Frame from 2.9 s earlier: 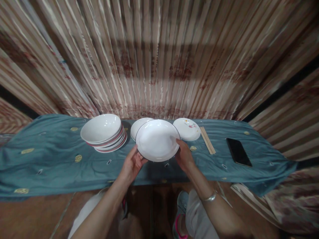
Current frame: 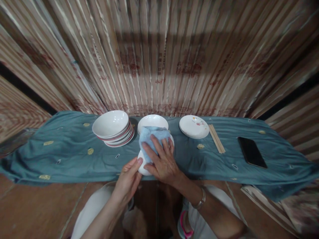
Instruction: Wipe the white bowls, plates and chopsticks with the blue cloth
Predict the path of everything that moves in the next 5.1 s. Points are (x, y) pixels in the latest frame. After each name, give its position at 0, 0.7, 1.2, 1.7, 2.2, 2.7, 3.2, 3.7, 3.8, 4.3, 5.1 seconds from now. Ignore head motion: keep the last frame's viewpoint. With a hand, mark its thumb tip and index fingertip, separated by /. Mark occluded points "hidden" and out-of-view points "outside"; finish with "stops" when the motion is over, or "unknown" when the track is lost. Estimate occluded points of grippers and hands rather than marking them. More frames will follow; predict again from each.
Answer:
white plate with dark rim: (155, 153) (150, 151) (147, 149) (152, 150) (159, 150) (164, 153) (163, 151) (162, 149) (162, 149) (167, 148) (165, 147)
light blue cloth: (153, 139) (165, 135) (166, 142) (161, 150) (159, 147) (167, 135) (176, 137) (166, 149) (162, 150) (163, 137) (182, 144)
left hand: (146, 158)/(148, 154) (135, 153)/(139, 147) (132, 150)/(136, 143) (138, 150)/(143, 147) (145, 149)/(149, 149) (153, 151)/(156, 150) (153, 150)/(155, 149) (150, 148)/(153, 148) (150, 149)/(152, 149) (150, 144)/(158, 144) (153, 144)/(158, 144)
right hand: (142, 166)/(142, 145) (158, 152)/(163, 134) (156, 163)/(163, 144) (151, 177)/(154, 156) (150, 175)/(149, 155) (161, 153)/(160, 138) (169, 154)/(173, 137) (155, 179)/(157, 157) (152, 180)/(153, 159) (156, 159)/(155, 143) (171, 159)/(180, 144)

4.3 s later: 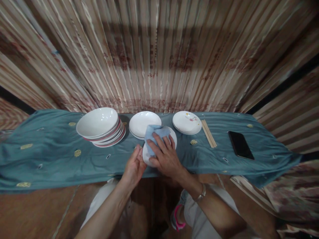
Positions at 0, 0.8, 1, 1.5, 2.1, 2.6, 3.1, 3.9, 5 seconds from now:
white plate with dark rim: (159, 147) (158, 145) (158, 144) (161, 142) (167, 140) (182, 142) (188, 135) (190, 126) (187, 121)
light blue cloth: (156, 135) (175, 141) (174, 144) (169, 155) (175, 146) (194, 140) (201, 154) (196, 144) (193, 139)
left hand: (141, 143)/(150, 142) (145, 143)/(150, 143) (146, 142)/(151, 141) (147, 139)/(151, 136) (156, 139)/(160, 139) (181, 156)/(183, 150) (191, 152)/(197, 151) (187, 138)/(180, 123) (184, 132)/(177, 122)
right hand: (149, 158)/(147, 142) (164, 157)/(173, 141) (163, 162)/(172, 146) (156, 181)/(164, 160) (167, 167)/(174, 149) (194, 145)/(191, 136) (206, 137)/(202, 145) (199, 133)/(197, 135) (197, 128)/(197, 135)

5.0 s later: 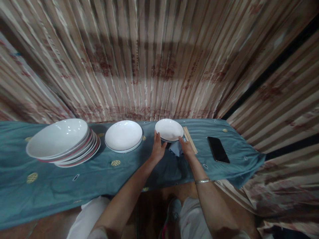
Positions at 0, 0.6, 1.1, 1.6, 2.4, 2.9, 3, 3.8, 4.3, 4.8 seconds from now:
white plate with dark rim: (124, 135) (124, 135) (124, 135) (123, 135) (123, 137) (126, 137) (127, 137) (127, 144) (132, 149) (134, 149)
light blue cloth: (175, 148) (174, 150) (153, 149) (144, 138) (141, 141) (144, 140) (146, 140) (154, 141) (148, 140) (143, 153)
left hand: (166, 142)/(160, 131) (166, 144)/(158, 132) (134, 145)/(121, 132) (122, 146)/(105, 140) unknown
right hand: (178, 137)/(178, 144) (176, 139)/(177, 147) (153, 140)/(156, 149) (138, 139)/(145, 140) (138, 141)/(143, 141) (142, 137)/(143, 139) (143, 137)/(144, 140) (149, 140)/(152, 146) (145, 148)/(150, 133) (146, 158)/(141, 156)

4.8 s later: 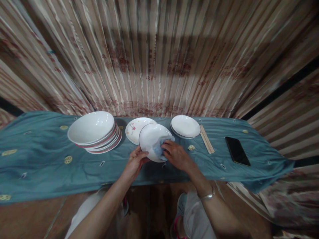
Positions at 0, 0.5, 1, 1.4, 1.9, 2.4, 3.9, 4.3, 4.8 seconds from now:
white plate with dark rim: (156, 142) (165, 146) (170, 153) (169, 153) (163, 148) (160, 146) (165, 149) (167, 153) (167, 154)
light blue cloth: (161, 147) (153, 147) (156, 140) (163, 133) (167, 135) (168, 141) (153, 149) (153, 143) (159, 140)
left hand: (150, 152)/(150, 143) (155, 155)/(152, 141) (159, 158)/(156, 144) (158, 158)/(155, 143) (154, 155)/(149, 139) (153, 155)/(145, 138) (156, 155)/(152, 141) (156, 157)/(154, 144) (158, 159)/(153, 143)
right hand: (165, 151)/(160, 150) (155, 156)/(147, 151) (159, 148)/(153, 137) (164, 144)/(159, 134) (168, 144)/(165, 136) (168, 147)/(166, 143) (154, 157)/(147, 147) (156, 152)/(151, 140) (160, 149)/(157, 136)

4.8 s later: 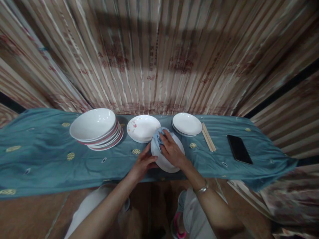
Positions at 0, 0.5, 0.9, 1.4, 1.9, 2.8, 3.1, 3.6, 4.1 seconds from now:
light blue cloth: (160, 137) (169, 138) (172, 143) (174, 152) (169, 162) (159, 146) (162, 140) (170, 138) (176, 146)
right hand: (161, 146)/(158, 133) (170, 144)/(168, 133) (175, 147)/(172, 142) (179, 153)/(176, 152) (172, 162)/(166, 160) (163, 151)/(156, 140) (164, 149)/(159, 136) (170, 145)/(167, 133) (180, 148)/(176, 141)

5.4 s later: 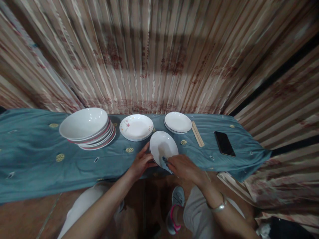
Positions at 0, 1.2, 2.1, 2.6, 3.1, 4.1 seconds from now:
white plate with dark rim: (164, 150) (167, 140) (169, 146) (164, 142) (162, 143) (161, 144)
light blue cloth: (166, 164) (175, 142) (188, 137) (181, 130) (173, 127) (171, 128)
left hand: (155, 156)/(151, 141) (157, 150)/(153, 139) (151, 143)/(153, 144) stops
right hand: (169, 164)/(170, 167) (172, 147)/(172, 148) (185, 138)/(182, 139) (180, 134)/(176, 131) (169, 140)/(168, 127) (165, 142)/(167, 128)

